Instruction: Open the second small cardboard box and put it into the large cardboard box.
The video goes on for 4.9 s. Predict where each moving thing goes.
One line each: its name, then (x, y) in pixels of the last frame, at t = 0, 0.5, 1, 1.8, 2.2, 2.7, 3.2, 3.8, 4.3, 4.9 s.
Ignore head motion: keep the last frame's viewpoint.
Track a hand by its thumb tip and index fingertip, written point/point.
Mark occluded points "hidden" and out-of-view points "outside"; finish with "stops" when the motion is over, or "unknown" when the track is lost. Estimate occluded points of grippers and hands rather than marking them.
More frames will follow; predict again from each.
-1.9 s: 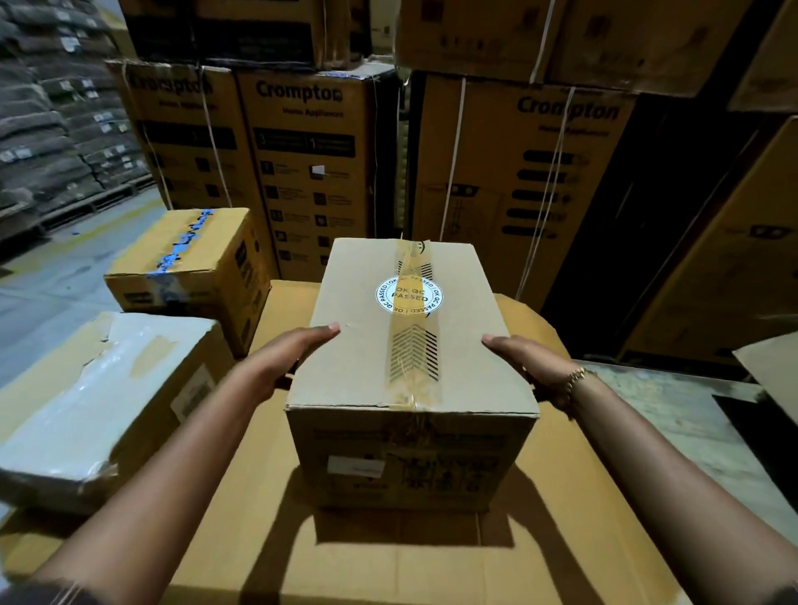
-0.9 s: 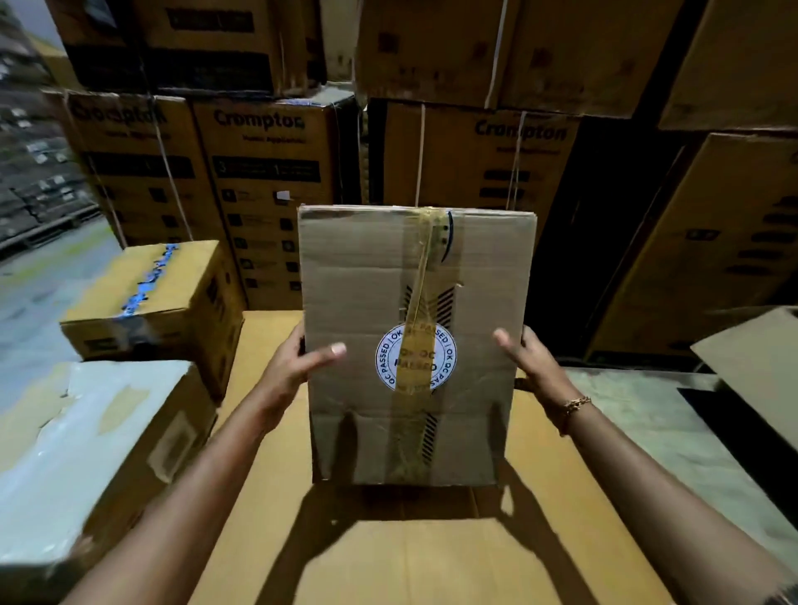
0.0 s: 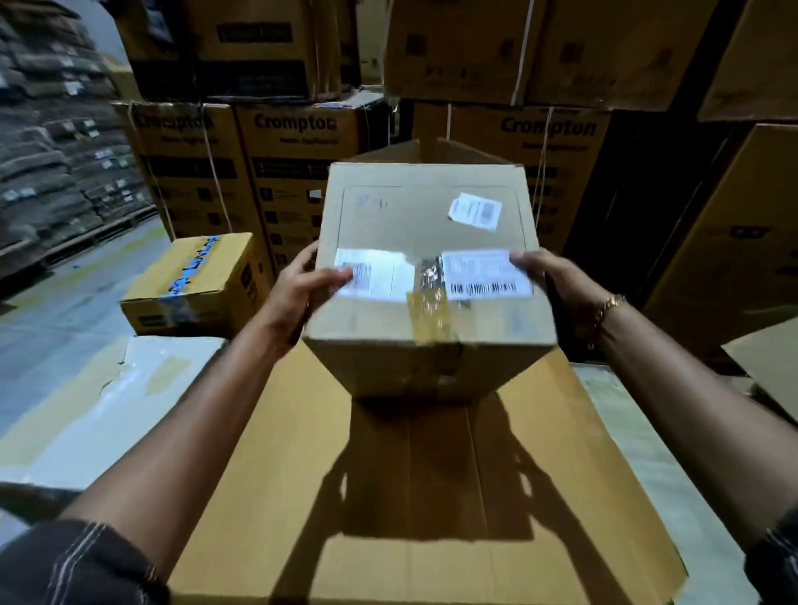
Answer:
brown cardboard box with round QC sticker and torn flap: (428, 281) (432, 392) (431, 390) (644, 304) outside outside outside outside outside outside
left hand: (351, 275)/(340, 253) (314, 378)/(341, 389) (376, 368)/(380, 381) (555, 353)/(540, 313) outside outside outside outside outside outside
right hand: (506, 259)/(498, 267) (549, 390)/(528, 382) (486, 360)/(487, 372) (735, 388)/(743, 357) outside outside outside outside outside outside

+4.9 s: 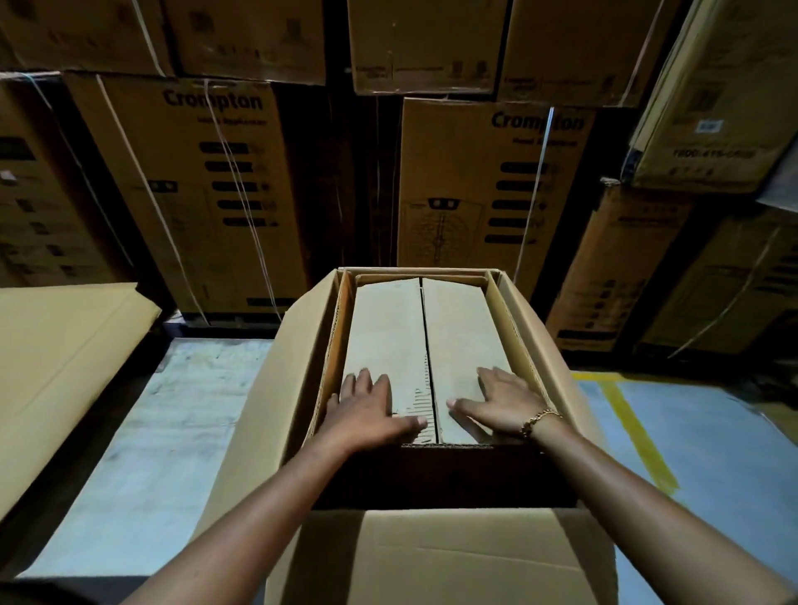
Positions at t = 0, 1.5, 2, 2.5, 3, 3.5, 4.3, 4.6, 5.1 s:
brown cardboard box with round QC sticker and torn flap: (426, 380) (440, 390) (438, 390) (449, 419) (452, 423) (434, 405) (422, 373) (418, 365) (425, 364)
left hand: (426, 419)/(385, 370) (282, 378)/(278, 383) (312, 372)/(313, 366) (411, 432)/(382, 426) (413, 449)/(375, 480) (409, 425)/(382, 409) (383, 303)/(375, 262) (375, 294)/(375, 264) (381, 312)/(366, 277)
right hand: (447, 400)/(476, 384) (585, 382)/(588, 373) (490, 366)/(490, 372) (482, 462)/(510, 482) (475, 450)/(518, 478) (441, 389)/(456, 360) (455, 303)/(461, 268) (453, 299)/(460, 275) (481, 324)/(490, 286)

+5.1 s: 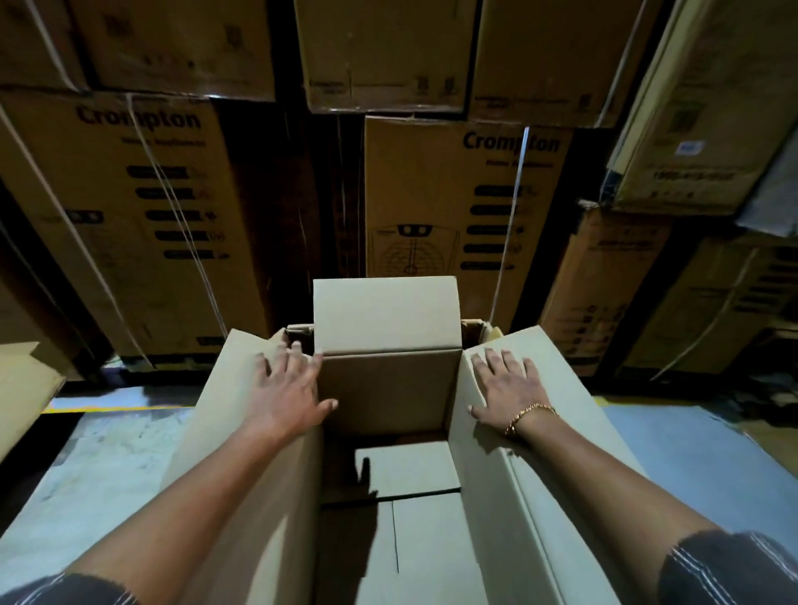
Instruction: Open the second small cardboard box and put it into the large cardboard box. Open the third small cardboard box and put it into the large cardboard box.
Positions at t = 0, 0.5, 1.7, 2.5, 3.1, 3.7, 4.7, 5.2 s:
brown cardboard box with round QC sticker and torn flap: (397, 474) (415, 579) outside stops
left hand: (337, 396)/(318, 347) (273, 604)/(229, 521) outside unknown
right hand: (466, 402)/(475, 350) (553, 578)/(578, 490) (236, 570)/(296, 431) outside outside outside outside outside

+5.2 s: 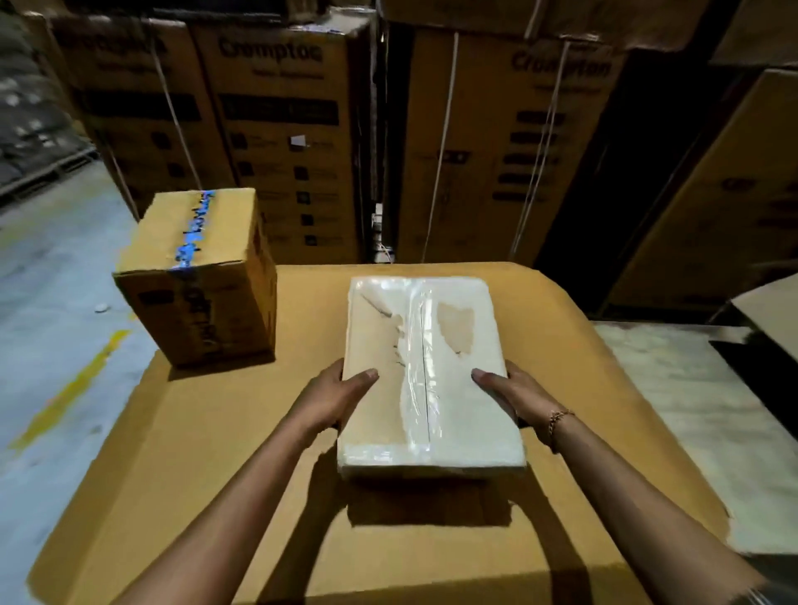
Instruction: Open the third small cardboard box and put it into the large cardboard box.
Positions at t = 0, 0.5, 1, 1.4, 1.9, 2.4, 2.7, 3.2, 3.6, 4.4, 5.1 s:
small cardboard box with white taped face: (428, 378) (465, 365) (442, 350) (428, 374) (496, 342) outside outside outside outside outside outside
left hand: (376, 369)/(364, 363) (360, 297)/(386, 321) (353, 328)/(368, 328) (394, 369)/(379, 372) (442, 351)/(432, 346) outside/(780, 346) outside outside outside outside outside
right hand: (471, 373)/(478, 366) (568, 296)/(532, 311) (553, 335)/(511, 352) (473, 363)/(497, 372) (554, 372)/(563, 375) outside outside outside outside outside outside

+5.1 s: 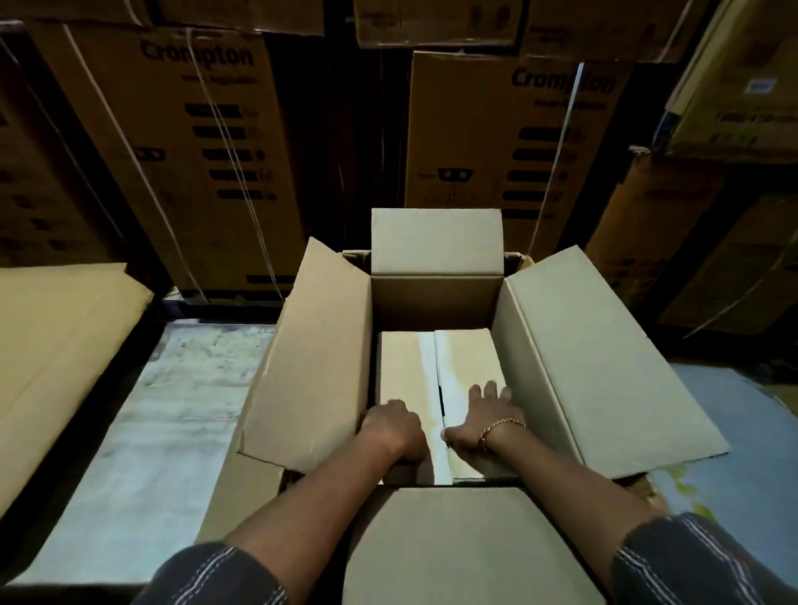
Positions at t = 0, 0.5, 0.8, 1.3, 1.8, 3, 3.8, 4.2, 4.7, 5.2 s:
small cardboard box with white taped face: (439, 405) (465, 404) (462, 402) (449, 393) (455, 394) (455, 388) (449, 374) (454, 378) (458, 375) (460, 378)
left hand: (420, 441)/(406, 423) (442, 411)/(416, 389) (392, 392)/(386, 351) (366, 383)/(366, 349) (397, 388)/(378, 358) (397, 368)/(390, 316) (394, 366)/(387, 316) (402, 365)/(393, 315) (413, 352)/(390, 304) (394, 365)/(388, 315)
right hand: (441, 434)/(476, 388) (526, 397)/(533, 349) (528, 396)/(530, 345) (509, 380)/(510, 367) (486, 434)/(514, 452) (470, 363)/(471, 341) (471, 312)/(496, 279) (512, 350)/(516, 337) (516, 353)/(529, 336) (535, 362)/(533, 348)

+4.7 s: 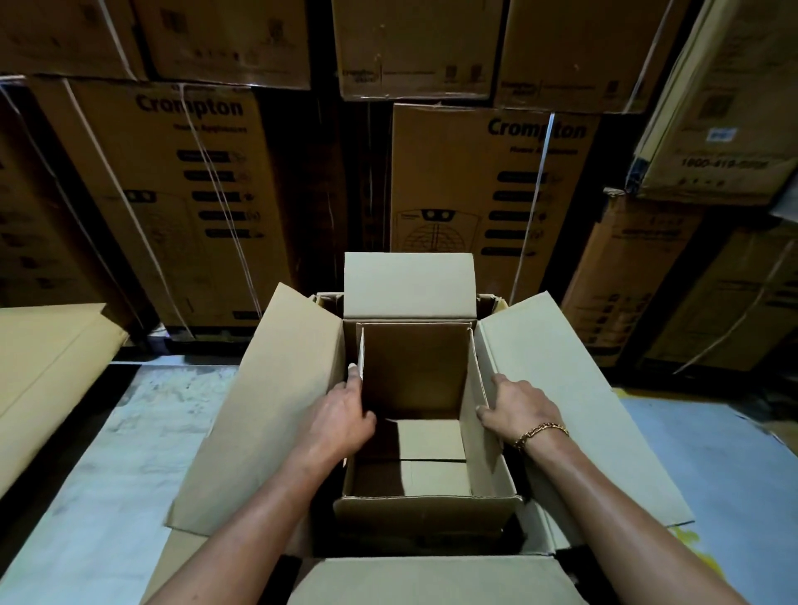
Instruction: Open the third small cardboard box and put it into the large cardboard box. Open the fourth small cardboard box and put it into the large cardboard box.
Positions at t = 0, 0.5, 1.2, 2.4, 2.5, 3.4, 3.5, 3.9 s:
small cardboard box with white taped face: (420, 427) (422, 430) (421, 430) (217, 489) (217, 489) hidden hidden hidden
left hand: (373, 403)/(352, 352) (353, 417)/(350, 364) (377, 411)/(351, 361) outside outside outside outside outside
right hand: (480, 403)/(495, 384) (500, 413)/(499, 397) (480, 411)/(502, 397) outside outside outside outside outside

